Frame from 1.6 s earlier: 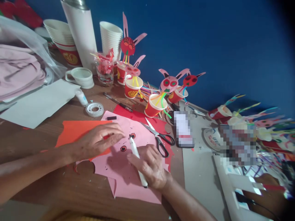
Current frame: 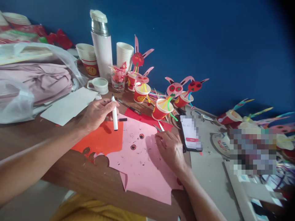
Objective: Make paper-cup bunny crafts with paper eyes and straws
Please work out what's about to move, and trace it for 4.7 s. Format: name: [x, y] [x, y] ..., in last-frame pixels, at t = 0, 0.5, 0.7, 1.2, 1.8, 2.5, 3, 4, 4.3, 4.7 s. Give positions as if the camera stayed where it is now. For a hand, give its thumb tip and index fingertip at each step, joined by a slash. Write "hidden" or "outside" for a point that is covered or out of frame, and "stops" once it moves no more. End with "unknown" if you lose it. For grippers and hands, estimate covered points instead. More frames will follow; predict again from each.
white marker pen: [114, 113] [115, 113] [114, 114] [122, 124] [122, 127] [121, 128] [122, 129] [121, 127] [122, 126] [122, 125]
black marker cap: [123, 120] [130, 117] [134, 116] [145, 112] [143, 119] [141, 122] [140, 122] [135, 120] [143, 114] [141, 115]
left hand: [118, 103]/[118, 107] [124, 107]/[126, 116] [125, 112]/[125, 117] [128, 118]/[130, 127] [129, 124]/[121, 134] [129, 126]/[123, 135] [128, 127]/[122, 137] [127, 125]/[126, 133] [128, 124]/[129, 130] [129, 123]/[123, 131]
right hand: [158, 136]/[156, 136] [122, 120]/[124, 118] [127, 118]/[127, 118] [147, 112]/[144, 112] [143, 121]/[139, 118] [141, 124]/[136, 123] [143, 123]/[138, 120] [131, 125]/[126, 121] [142, 115]/[143, 114] [145, 113]/[145, 113]

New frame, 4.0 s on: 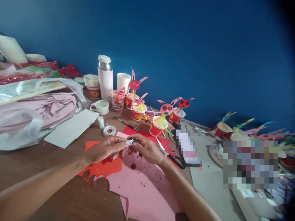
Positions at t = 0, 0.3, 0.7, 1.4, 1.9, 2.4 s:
black marker cap: [135, 139] [141, 133] [140, 134] [133, 140] [132, 142] [135, 136]
left hand: [127, 144]/[127, 152] [128, 143]/[129, 149] [129, 142]/[124, 151] [129, 143]/[126, 151] [128, 145]/[119, 154] [130, 144]/[132, 138]
right hand: [131, 144]/[126, 140] [141, 134]/[141, 132] [143, 132]/[143, 131] [136, 139]/[138, 139] [133, 141]/[136, 143] [147, 133]/[144, 134]

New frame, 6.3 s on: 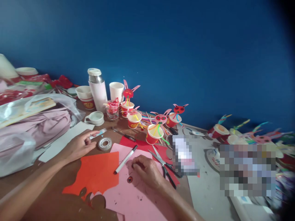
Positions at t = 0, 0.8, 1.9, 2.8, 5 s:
white glue stick: [97, 134] [107, 133] [145, 149] [144, 152] [143, 153]
left hand: [96, 141]/[98, 133] [111, 135]/[110, 132] [151, 151]/[146, 149] [147, 150]/[147, 155] [147, 156]/[150, 156]
right hand: [137, 166]/[131, 166] [138, 160]/[136, 160] [147, 158]/[145, 158] [152, 154]/[148, 168] [154, 153]/[150, 172]

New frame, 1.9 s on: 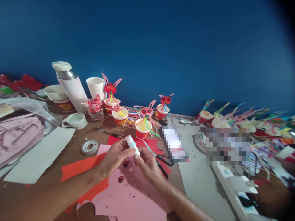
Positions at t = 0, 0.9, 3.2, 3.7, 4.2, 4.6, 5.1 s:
white glue stick: [133, 146] [131, 150] [130, 152] [131, 155] [131, 152] [141, 143] [138, 149]
left hand: [137, 148]/[133, 147] [133, 148]/[135, 152] [133, 154]/[137, 153] [136, 157]/[139, 154] [135, 154]/[139, 151] [131, 158]/[135, 152] [127, 167]/[129, 169]
right hand: [135, 155]/[134, 156] [140, 151]/[137, 166] [141, 149]/[139, 169] [143, 150]/[138, 168] unknown

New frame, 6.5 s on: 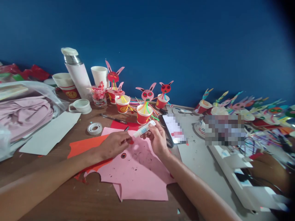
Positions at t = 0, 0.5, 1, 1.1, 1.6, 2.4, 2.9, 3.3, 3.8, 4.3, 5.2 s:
white glue stick: [144, 130] [141, 133] [140, 134] [140, 134] [139, 134] [140, 132] [140, 134] [140, 134] [140, 134] [141, 132] [141, 131]
red and black paper eye: [130, 141] [127, 132] [128, 130] [128, 130] [129, 128] [130, 129] [130, 130] [130, 130] stops
left hand: [129, 141]/[131, 144] [129, 129]/[130, 137] [129, 129]/[133, 133] [129, 129]/[132, 133] [127, 127]/[132, 129] [128, 129]/[134, 129] [126, 127]/[133, 130] [127, 127]/[136, 129] [124, 125]/[133, 127] [125, 125]/[134, 128] [125, 125]/[134, 130]
right hand: [149, 124]/[148, 125] [140, 135]/[140, 130] [139, 137]/[137, 133] [139, 138]/[137, 133] [137, 138]/[135, 134] [138, 135]/[138, 131] [137, 137]/[137, 133] [138, 137]/[137, 132] [137, 136]/[138, 133] [139, 134]/[139, 131] [139, 134]/[139, 131]

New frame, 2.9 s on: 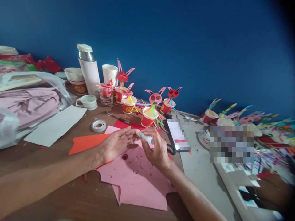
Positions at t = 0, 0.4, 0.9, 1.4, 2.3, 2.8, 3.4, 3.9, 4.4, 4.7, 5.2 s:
white glue stick: [145, 137] [145, 136] [146, 137] [147, 135] [147, 134] [146, 134] [147, 133] [146, 133] [146, 133] [149, 130] [147, 123]
red and black paper eye: [136, 132] [136, 131] [137, 131] [138, 131] [138, 131] [138, 131] [138, 131] [136, 132] [135, 132] [132, 133] [126, 116]
left hand: [131, 128]/[138, 131] [132, 128]/[141, 131] [130, 126]/[138, 129] [131, 126]/[140, 130] [130, 126]/[140, 132] [131, 127]/[140, 131] [131, 126]/[140, 130] [132, 131]/[139, 130] [135, 131]/[138, 133] [134, 130]/[135, 131] [126, 118]/[129, 115]
right hand: [142, 140]/[143, 136] [143, 139]/[143, 135] [143, 139]/[143, 136] [145, 137]/[145, 134] [144, 137]/[145, 133] [144, 136]/[144, 133] [145, 136]/[144, 132] [144, 136]/[144, 132] [143, 136]/[143, 132] [147, 132]/[146, 129] [150, 129]/[149, 127]

